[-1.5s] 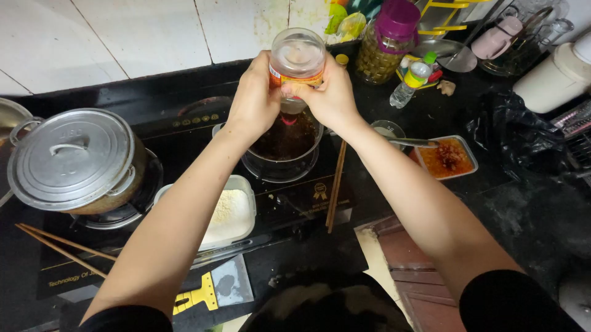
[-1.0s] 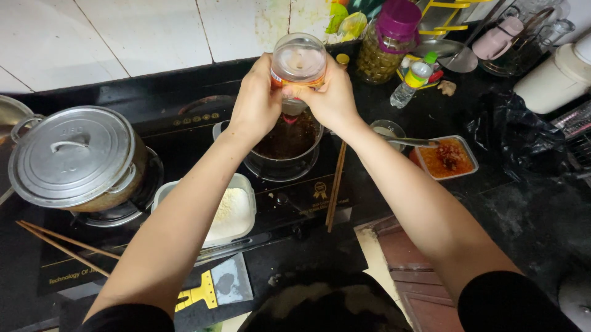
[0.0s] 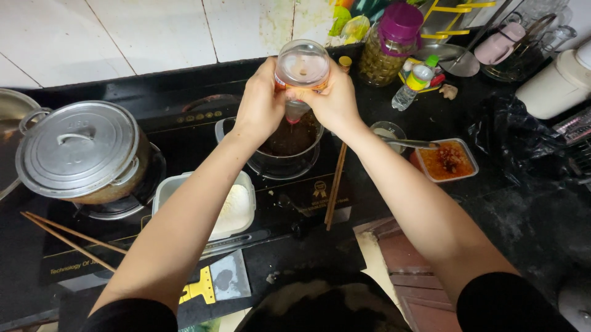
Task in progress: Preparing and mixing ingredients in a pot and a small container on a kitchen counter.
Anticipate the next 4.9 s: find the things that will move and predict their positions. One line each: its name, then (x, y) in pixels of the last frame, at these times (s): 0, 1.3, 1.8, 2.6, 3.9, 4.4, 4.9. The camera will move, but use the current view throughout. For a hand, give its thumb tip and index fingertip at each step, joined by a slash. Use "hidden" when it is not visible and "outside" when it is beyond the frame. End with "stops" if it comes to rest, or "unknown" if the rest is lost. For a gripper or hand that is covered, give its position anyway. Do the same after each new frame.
clear plastic bottle with orange label and red cap: (300, 79) outside outside stops
rectangular translucent plastic container: (222, 207) (222, 207) (222, 207) (222, 207) (197, 222) (202, 231) (205, 223)
pair of wooden chopsticks: (335, 186) (335, 186) (335, 186) (335, 186) (366, 118) (296, 148) (277, 129)
left hand: (288, 91)/(284, 69) outside outside (184, 204)/(175, 197) (163, 253)/(176, 233) (156, 255)/(178, 242) (163, 246)/(189, 239)
right hand: (286, 94)/(298, 59) (199, 207)/(192, 188) (183, 284)/(172, 285) outside/(142, 310) (392, 136)/(392, 132) (302, 144)/(292, 140) (278, 125)/(266, 120)

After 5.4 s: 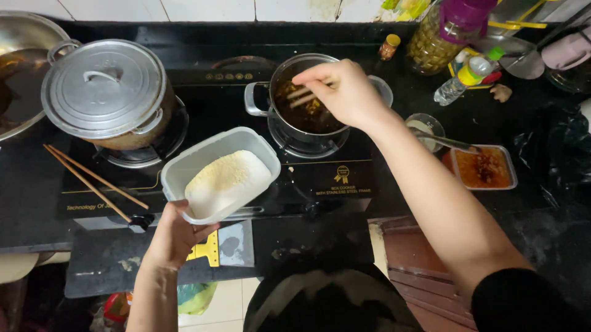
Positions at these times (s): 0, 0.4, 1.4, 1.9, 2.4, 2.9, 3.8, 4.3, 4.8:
rectangular translucent plastic container: (221, 175) (208, 148) (242, 63) (263, 52) (284, 45) (301, 37) (246, 67) (208, 173) (203, 168)
pair of wooden chopsticks: (309, 93) (336, 94) (350, 101) (344, 88) (348, 90) (347, 96) (342, 103) (331, 79) (310, 102)
left hand: (184, 201)/(202, 191) (166, 181)/(185, 162) (222, 82)/(193, 81) (260, 71)/(214, 44) (282, 69)/(230, 19) (293, 89)/(259, 9) (236, 107)/(202, 90) (189, 211)/(201, 197) (197, 205)/(205, 190)
right hand: (307, 83)/(296, 80) (332, 85)/(325, 79) (347, 81)/(339, 75) (344, 78)/(336, 70) (346, 84)/(338, 77) (345, 96)/(337, 89) (345, 109)/(336, 101) (344, 86)/(334, 80) (321, 103)/(309, 94)

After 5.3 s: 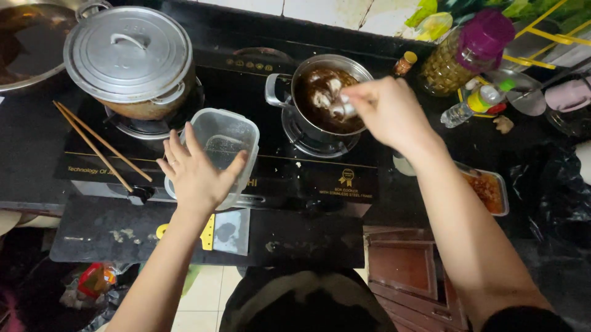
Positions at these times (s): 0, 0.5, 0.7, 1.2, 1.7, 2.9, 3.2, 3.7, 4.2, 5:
pair of wooden chopsticks: (345, 100) (342, 91) (336, 95) (339, 107) (353, 87) (352, 86) (353, 85) (329, 96) (338, 109) (351, 105)
left hand: (245, 156)/(182, 124) (257, 154)/(191, 117) stops
right hand: (348, 102)/(338, 98) (357, 90)/(349, 84) (346, 95)/(337, 85) (346, 101)/(336, 92) (359, 85)/(350, 84) (358, 82)/(354, 82) (362, 78)/(355, 74) (339, 91)/(331, 85) (344, 94)/(336, 83) (354, 93)/(345, 84)

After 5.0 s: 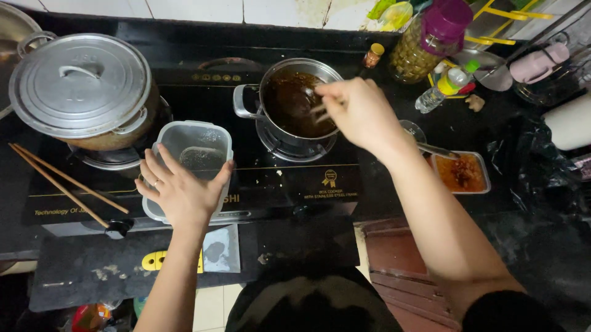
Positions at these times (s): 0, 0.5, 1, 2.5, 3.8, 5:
rectangular translucent plastic container: (188, 171) (183, 170) (184, 170) (179, 172) (158, 185) (151, 186)
pair of wooden chopsticks: (322, 111) (316, 93) (300, 103) (323, 103) (305, 139) (305, 139)
left hand: (231, 164)/(154, 146) (228, 163)/(151, 146) (227, 164)/(150, 147) (227, 163)/(150, 146) (220, 174)/(165, 152) (378, 169)/(370, 173)
right hand: (323, 99)/(314, 90) (320, 85)/(312, 77) (311, 103)/(302, 97) (325, 95)/(321, 94) (399, 157)/(399, 139) (430, 191)/(429, 183)

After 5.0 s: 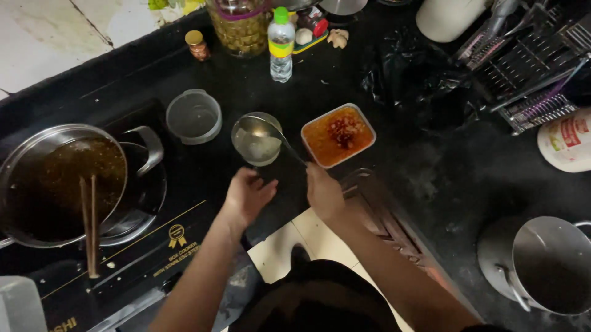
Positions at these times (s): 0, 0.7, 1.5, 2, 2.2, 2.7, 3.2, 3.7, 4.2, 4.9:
metal ladle: (277, 137) (287, 131) (268, 128) (222, 137) (192, 141) (46, 164) (53, 153) (61, 151) (59, 157) (41, 162)
clear round measuring cup: (257, 139) (260, 141) (246, 206) (192, 281) (136, 320) outside outside outside outside outside
left hand: (252, 171)/(258, 172) (258, 154)/(257, 140) (237, 227)/(238, 203) (181, 311)/(185, 252) outside/(140, 279) outside outside outside outside outside
right hand: (309, 174)/(309, 165) (315, 168)/(314, 176) (293, 168)/(283, 170) (268, 195)/(257, 193) (246, 203)/(235, 201) (114, 204)/(117, 199) (109, 188)/(112, 177) (110, 185)/(113, 175) (108, 189)/(110, 176) (97, 195)/(97, 178)

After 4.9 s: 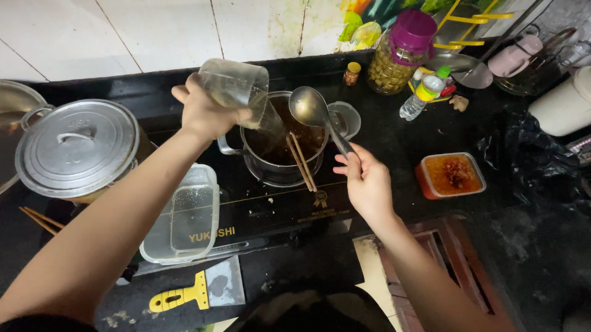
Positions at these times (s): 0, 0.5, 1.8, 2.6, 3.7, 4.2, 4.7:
rectangular translucent plastic container: (182, 215) (182, 215) (182, 215) (182, 215) (182, 215) (158, 186) (158, 187)
pair of wooden chopsticks: (301, 161) (301, 161) (301, 161) (301, 161) (302, 113) (306, 128) (267, 128)
metal ladle: (323, 122) (324, 125) (418, 186) (382, 172) stops
clear round measuring cup: (234, 92) (258, 78) (378, 186) (373, 171) stops
black stove knob: (297, 240) (297, 240) (297, 240) (282, 226) stops
left hand: (250, 116)/(190, 77) (261, 128)/(223, 52) (387, 203)/(386, 200) (275, 231)/(289, 236) (187, 202)/(163, 184) (159, 183)/(110, 170) (153, 184)/(107, 172)
right hand: (349, 154)/(344, 143) (350, 157)/(346, 142) (420, 195)/(417, 180) (389, 185)/(387, 184) (312, 98)/(314, 95) (310, 117)/(302, 112) (272, 126)/(266, 114)

